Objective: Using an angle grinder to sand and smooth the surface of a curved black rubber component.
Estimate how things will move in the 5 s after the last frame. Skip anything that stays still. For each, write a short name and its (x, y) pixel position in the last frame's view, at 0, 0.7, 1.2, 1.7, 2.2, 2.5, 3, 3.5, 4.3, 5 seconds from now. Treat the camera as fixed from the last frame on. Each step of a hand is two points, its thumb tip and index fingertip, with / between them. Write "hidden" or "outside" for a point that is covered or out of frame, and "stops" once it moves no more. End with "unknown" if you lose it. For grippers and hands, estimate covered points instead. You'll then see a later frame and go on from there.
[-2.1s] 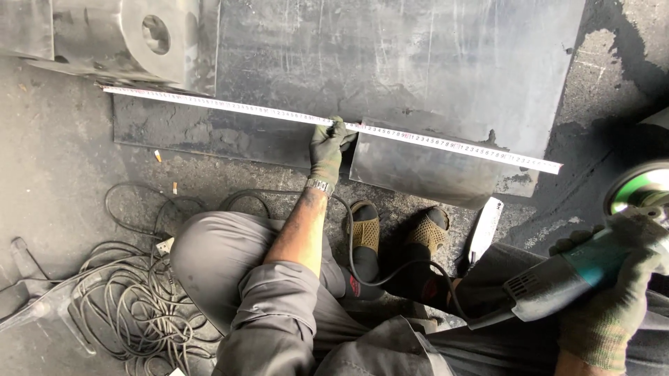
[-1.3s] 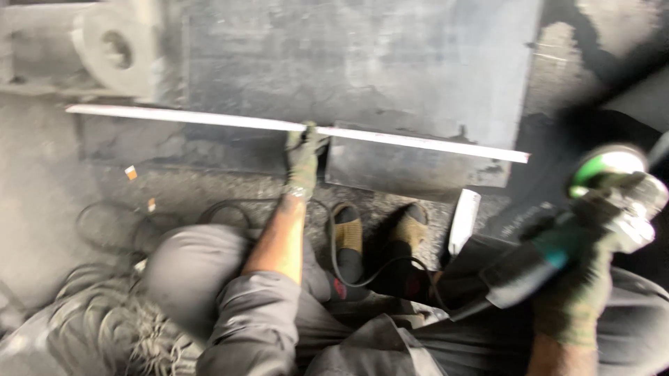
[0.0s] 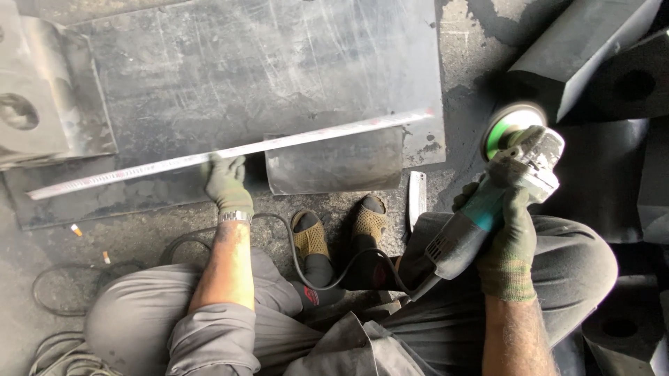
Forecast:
teal angle grinder with green disc: (497, 193) (491, 192) (490, 195) (490, 190) (491, 192) (487, 191) (490, 194) (491, 191) (368, 216) (319, 229)
white measuring tape strip: (232, 153) (99, 222) stops
black D-shaped rubber block with bore: (334, 160) (334, 160) (341, 163) (345, 152) (298, 115) (315, 112) (323, 138) (283, 167) (349, 133) (359, 133)
left hand: (211, 153)/(224, 153) outside (294, 141)/(284, 151) (316, 118)/(308, 130) (336, 107)/(297, 107) (366, 124)/(331, 101) (355, 175)/(335, 146) (237, 165)/(247, 164) (303, 145)/(302, 140) (308, 139)/(288, 150)
right hand: (521, 193)/(485, 178) (523, 190)/(485, 175) (519, 191)/(486, 179) (516, 186)/(484, 177) (520, 191)/(485, 178) (515, 191)/(483, 176) (516, 191)/(487, 176) (517, 190)/(487, 177) (354, 226)/(360, 222) (306, 240)/(313, 227)

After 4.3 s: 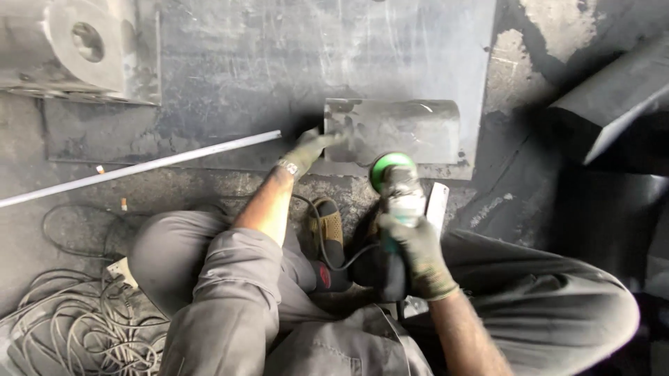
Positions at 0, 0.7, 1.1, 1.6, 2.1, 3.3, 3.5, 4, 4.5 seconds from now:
teal angle grinder with green disc: (399, 216) (345, 220) (346, 215) (421, 218) (392, 211) (559, 224) (600, 249) (561, 246) (567, 256)
black D-shaped rubber block with bore: (392, 132) (402, 133) (403, 132) (402, 129) (399, 128) (421, 127) (418, 127) (385, 127) (386, 154)
left hand: (343, 135)/(341, 131) (349, 130)/(326, 137) (349, 130)/(325, 139) (348, 126)/(327, 136) (343, 124)/(330, 126) (405, 123)/(408, 115) (413, 112)/(415, 104) (413, 106)/(414, 99) (436, 121)/(438, 113)
right hand: (384, 223)/(388, 221) (331, 228)/(338, 216) (331, 223)/(335, 214) (409, 211)/(409, 214) (378, 213)/(380, 212) (584, 220)/(548, 206) (633, 264)/(595, 230) (580, 259)/(552, 232) (582, 267)/(551, 236)

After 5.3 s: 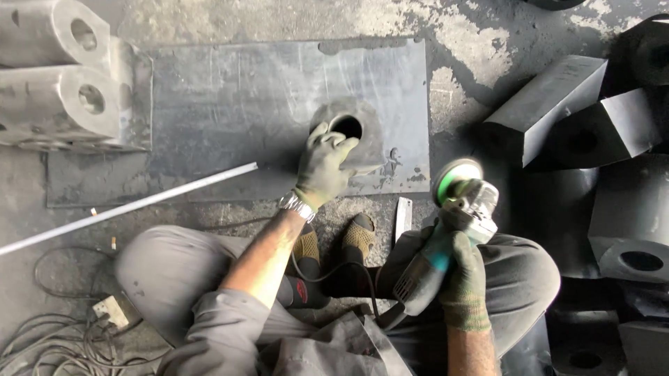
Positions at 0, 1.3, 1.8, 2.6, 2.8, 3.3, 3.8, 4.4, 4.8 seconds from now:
teal angle grinder with green disc: (452, 232) (347, 230) (362, 226) (436, 244) (431, 245) (421, 257) (413, 260) (392, 251) (365, 248)
black D-shaped rubber block with bore: (347, 136) (340, 127) (340, 127) (345, 129) (349, 131) (363, 151) (361, 157) (361, 153) (350, 154)
left hand: (357, 169)/(356, 141) (345, 275)/(339, 298) (358, 270)/(352, 295) (337, 126)/(299, 100) (333, 124)/(318, 94) (346, 136)/(349, 108) (348, 147)/(335, 125) (362, 138)/(356, 111) (330, 136)/(330, 121)
right hand: (462, 236)/(445, 223) (336, 236)/(337, 231) (354, 227)/(355, 226) (440, 249)/(434, 244) (427, 254)/(425, 247) (411, 283)/(409, 276) (400, 280)/(401, 276) (379, 274)/(380, 269) (352, 269)/(353, 254)

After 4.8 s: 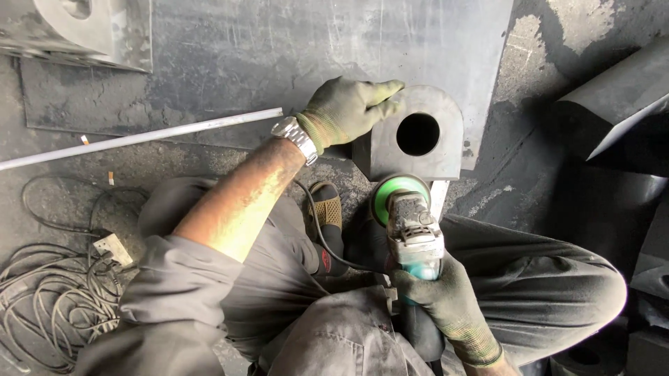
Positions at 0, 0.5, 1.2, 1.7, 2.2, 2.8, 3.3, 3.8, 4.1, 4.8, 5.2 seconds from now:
teal angle grinder with green disc: (416, 254) (405, 240) (404, 222) (409, 236) (407, 242) (414, 248) (421, 251) (471, 254) (427, 242) (432, 238) (437, 248)
left hand: (398, 109)/(398, 88) (396, 113)/(398, 94) (393, 114)/(397, 95) (395, 114)/(397, 95) (394, 115)/(397, 96) (396, 114)/(398, 96) (395, 114)/(396, 97) (395, 114)/(396, 97) (392, 113)/(393, 97) stops
right hand: (398, 276)/(399, 256) (387, 265)/(390, 244) (388, 247)/(392, 233) (399, 261)/(402, 243) (399, 271)/(401, 240) (401, 275)/(403, 252) (409, 279)/(414, 253) (454, 273)/(454, 261) (412, 266)/(415, 251) (418, 261)/(418, 244) (417, 264)/(417, 255)

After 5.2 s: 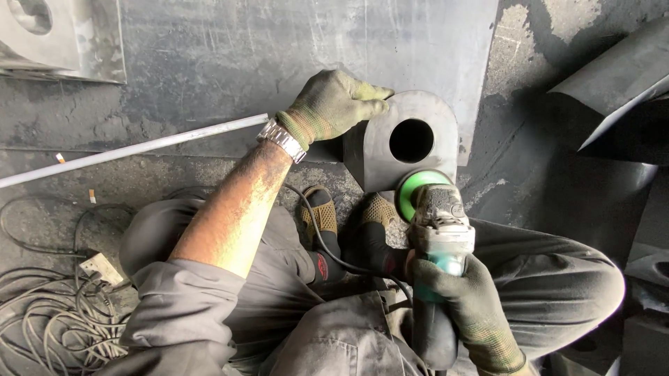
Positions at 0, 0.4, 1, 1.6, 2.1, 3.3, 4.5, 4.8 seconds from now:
teal angle grinder with green disc: (439, 249) (432, 240) (440, 249) (416, 233) (395, 243) (413, 261) (435, 237) (451, 226)
right hand: (419, 266)/(418, 256) (420, 266)/(417, 245) (422, 267)/(419, 252) (406, 255)/(406, 238) (384, 270)/(385, 245) (402, 283)/(406, 264) (424, 265)/(421, 239) (432, 254)/(430, 236)

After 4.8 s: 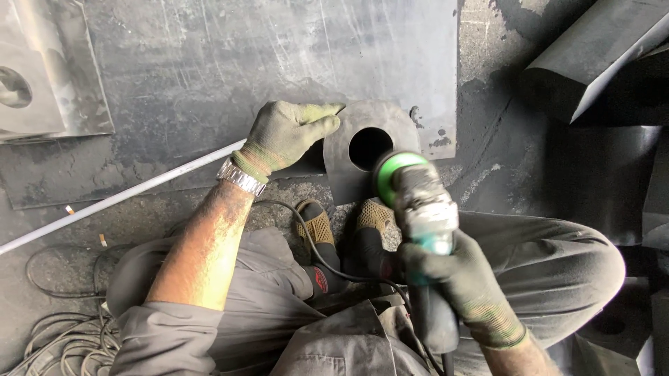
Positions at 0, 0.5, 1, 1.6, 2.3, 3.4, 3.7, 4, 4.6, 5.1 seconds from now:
teal angle grinder with green disc: (425, 230) (435, 229) (433, 238) (407, 266) (412, 289) (400, 278) (417, 267) (412, 270) (430, 246) (415, 247)
left hand: (335, 123)/(334, 110) (335, 124)/(333, 111) (332, 125)/(332, 111) (341, 135)/(338, 118) (356, 142)/(398, 115) (376, 121)/(357, 115) (376, 121)/(355, 117) (376, 121)/(354, 116) (370, 111)/(351, 125) (369, 109)/(352, 120)
right hand: (406, 262)/(408, 242) (419, 260)/(417, 244) (417, 263)/(417, 250) (397, 297)/(398, 268) (397, 315)/(400, 287) (389, 315)/(389, 283) (402, 297)/(403, 275) (403, 305)/(402, 277) (407, 277)/(410, 257) (407, 282)/(407, 257)

